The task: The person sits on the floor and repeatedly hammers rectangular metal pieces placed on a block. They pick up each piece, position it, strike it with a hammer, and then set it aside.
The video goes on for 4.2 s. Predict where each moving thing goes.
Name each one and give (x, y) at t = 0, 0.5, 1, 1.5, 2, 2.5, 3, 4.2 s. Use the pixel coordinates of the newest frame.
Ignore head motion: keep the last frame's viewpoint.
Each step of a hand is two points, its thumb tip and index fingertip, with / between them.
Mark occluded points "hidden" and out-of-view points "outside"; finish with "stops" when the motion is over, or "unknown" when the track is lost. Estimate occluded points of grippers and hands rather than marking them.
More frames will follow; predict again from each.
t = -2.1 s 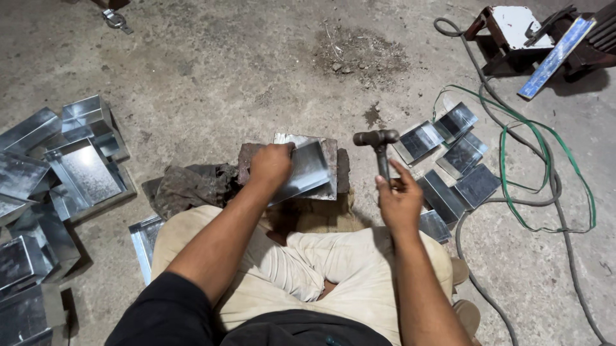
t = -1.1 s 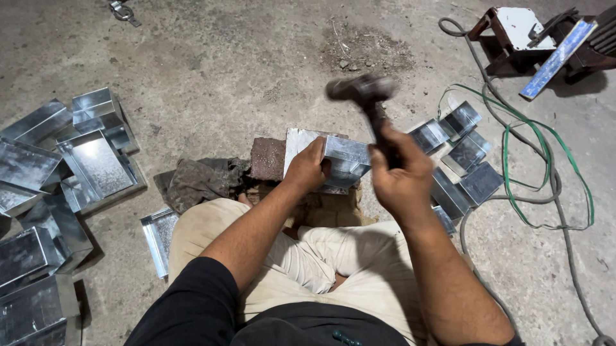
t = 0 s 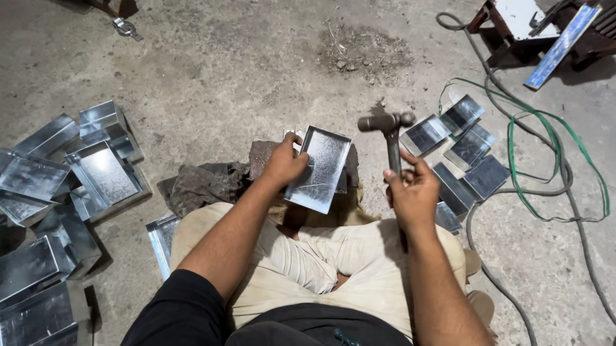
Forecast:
ball-peen hammer: (393, 146) (378, 173) (350, 175) (346, 180) (377, 189) (372, 184) (353, 178) (336, 191)
rectangular sheet-metal tray: (319, 169) (293, 161) (289, 154) (289, 155) (300, 162) (296, 160) (288, 161) (497, 114)
left hand: (304, 155)/(298, 142) (306, 144)/(305, 134) (302, 158)/(296, 130) (299, 160)/(295, 131) (289, 179)/(299, 134) (299, 189)/(297, 133) (299, 188)/(296, 135) (272, 206)/(269, 163)
right hand: (387, 174)/(399, 153) (374, 194)/(383, 178) (353, 193)/(355, 176) (350, 196)/(353, 177) (373, 195)/(377, 191) (367, 193)/(373, 187) (356, 195)/(361, 181) (351, 187)/(354, 190)

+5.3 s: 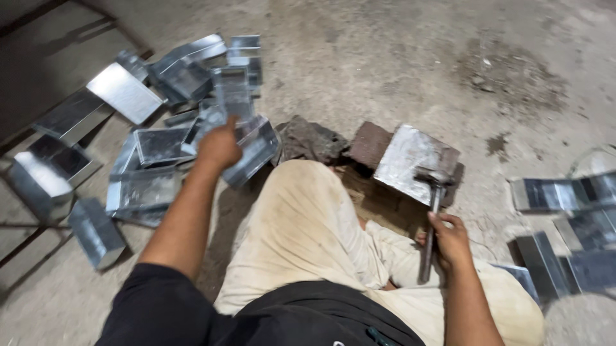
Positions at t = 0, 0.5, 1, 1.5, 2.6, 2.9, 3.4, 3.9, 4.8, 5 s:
ball-peen hammer: (435, 200) (424, 199) (433, 200) (564, 177) (521, 183) (467, 179) (495, 199) (443, 195) (590, 209) (449, 175)
rectangular sheet-metal tray: (250, 151) (324, 103) (345, 74) (410, 166) (395, 157) (394, 155) (395, 161) (399, 161) (379, 162) (374, 163)
left hand: (232, 147)/(235, 124) (320, 78)/(321, 80) (310, 63)/(315, 55) (392, 150)/(401, 135) (395, 155)/(400, 154) (393, 152)/(400, 151) (395, 173)/(400, 136) (384, 186)/(403, 139) (391, 156)/(373, 143) (386, 160)/(368, 130)
right hand: (432, 215)/(438, 217) (419, 225)/(417, 216) (421, 231)/(432, 212) (520, 238)/(567, 215) (494, 209)/(515, 200) (456, 211)/(476, 188) (479, 229)/(507, 207) (442, 228)/(453, 205) (519, 222)/(542, 227) (442, 211)/(457, 190)

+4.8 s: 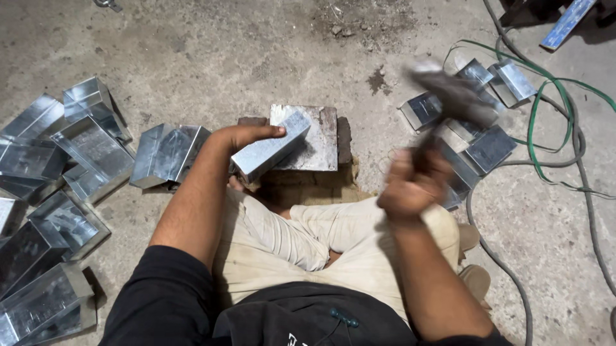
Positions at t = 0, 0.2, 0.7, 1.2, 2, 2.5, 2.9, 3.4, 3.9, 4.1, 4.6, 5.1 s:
ball-peen hammer: (441, 117) (339, 131) (360, 152) (365, 147) (369, 124) (390, 110) (347, 154) (550, 118) (358, 120) (337, 145) (345, 145) (343, 165)
rectangular sheet-metal tray: (271, 147) (270, 149) (277, 138) (278, 148) (283, 137) (288, 147) (290, 136) (265, 152) (267, 150) (269, 153) (284, 140) (276, 129)
left hand: (283, 136)/(269, 128) (283, 140)/(261, 117) (298, 147)/(276, 111) (265, 135)/(275, 124) (281, 133)/(289, 126) (283, 133)/(286, 126) (294, 168)/(291, 113) (275, 145)/(267, 130) (274, 146)/(266, 132) (279, 152)/(266, 127) (281, 169)/(281, 116) (273, 160)/(274, 104)
right hand: (397, 153)/(413, 149) (348, 167)/(352, 142) (354, 171)/(364, 156) (357, 172)/(369, 154) (368, 159)/(378, 142) (383, 148)/(399, 122) (356, 176)/(359, 156) (466, 162)/(495, 151) (357, 155)/(367, 137) (346, 175)/(349, 154) (349, 174)/(355, 154) (344, 184)/(349, 172)

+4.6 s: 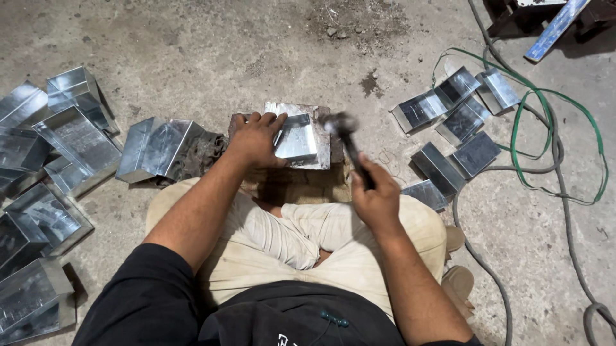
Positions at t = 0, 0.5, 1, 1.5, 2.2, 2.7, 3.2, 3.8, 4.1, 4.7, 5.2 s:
ball-peen hammer: (348, 144) (343, 164) (323, 167) (349, 166) (345, 164) (353, 157) (335, 143) (352, 134) (365, 131) (358, 66) (476, 60)
rectangular sheet-metal tray: (284, 137) (277, 126) (417, 146) (449, 126) (500, 93) stops
rectangular sheet-metal tray: (138, 151) (138, 151) (138, 151) (155, 147) (166, 125) (274, 123) (276, 123) (284, 134) (285, 144) (311, 132) (281, 129)
left hand: (282, 167)/(284, 113) (275, 157)/(278, 100) (398, 142)/(463, 107) (208, 132)/(196, 120) (176, 124)/(174, 131) (271, 151)/(270, 120) (283, 152)/(276, 99) (290, 157)/(277, 111) (277, 127)/(284, 117) (293, 136)/(288, 110) (286, 128)/(293, 123)
right hand: (352, 173)/(359, 153) (344, 183)/(348, 171) (321, 181)/(325, 167) (345, 184)/(354, 166) (348, 173)/(342, 179) (356, 186)/(366, 162) (339, 166)/(339, 140) (354, 164)/(362, 139) (366, 164)/(376, 137) (351, 111)/(360, 92) (435, 118)/(475, 92)

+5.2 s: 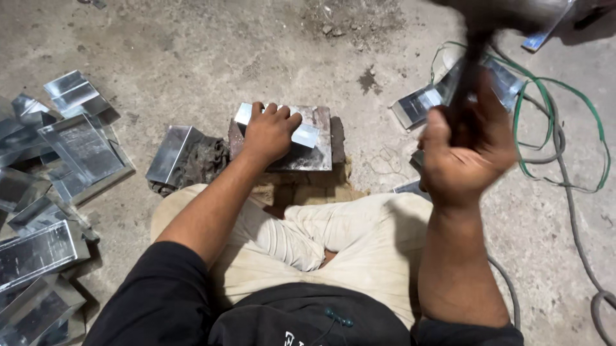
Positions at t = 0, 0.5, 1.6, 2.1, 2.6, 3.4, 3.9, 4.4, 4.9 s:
ball-peen hammer: (474, 53) (354, 123) (347, 152) (496, 116) (389, 122) (366, 132) (388, 142) (388, 130) (428, 35)
rectangular sheet-metal tray: (281, 130) (280, 131) (291, 135) (269, 147) (293, 127) (305, 120) (320, 131) (309, 137) (318, 129)
left hand: (286, 129)/(293, 124) (285, 128)/(292, 123) (293, 163)/(289, 110) (276, 135)/(263, 133) (292, 153)/(269, 90) (306, 154)/(284, 97) (298, 122)/(297, 107) (295, 123)/(290, 112) (297, 127)/(293, 108)
right hand: (435, 113)/(474, 85) (357, 154)/(364, 130) (354, 174)/(355, 154) (446, 152)/(486, 137) (384, 157)/(395, 132) (364, 162)/(373, 141) (385, 169)/(395, 147) (389, 163)/(402, 133) (384, 88)/(403, 75)

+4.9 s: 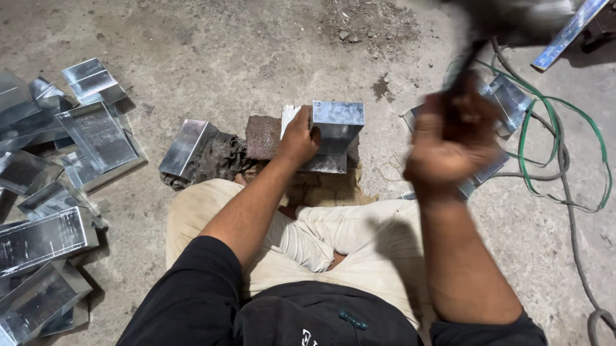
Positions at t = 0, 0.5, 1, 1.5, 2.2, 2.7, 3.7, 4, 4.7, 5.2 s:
ball-peen hammer: (474, 53) (391, 104) (403, 135) (412, 116) (369, 102) (403, 119) (390, 126) (358, 133) (415, 121) (350, 140)
rectangular sheet-metal tray: (336, 133) (329, 145) (290, 148) (313, 111) (332, 134) (301, 131) (302, 140) (306, 144) (295, 147) (277, 150)
left hand: (315, 129)/(313, 110) (315, 132)/(315, 114) (279, 133)/(262, 114) (295, 112)/(289, 99) (309, 131)/(310, 107) (308, 128)/(317, 123) (299, 173)/(307, 117) (297, 171)/(311, 120) (291, 167)/(291, 114) (290, 140)/(278, 124)
right hand: (423, 99)/(445, 88) (388, 141)/(402, 113) (397, 163)/(411, 141) (410, 152)/(427, 125) (374, 140)/(381, 106) (392, 148)/(401, 133) (392, 153)/(397, 136) (368, 152)/(368, 132) (411, 158)/(433, 134) (359, 166)/(362, 147)

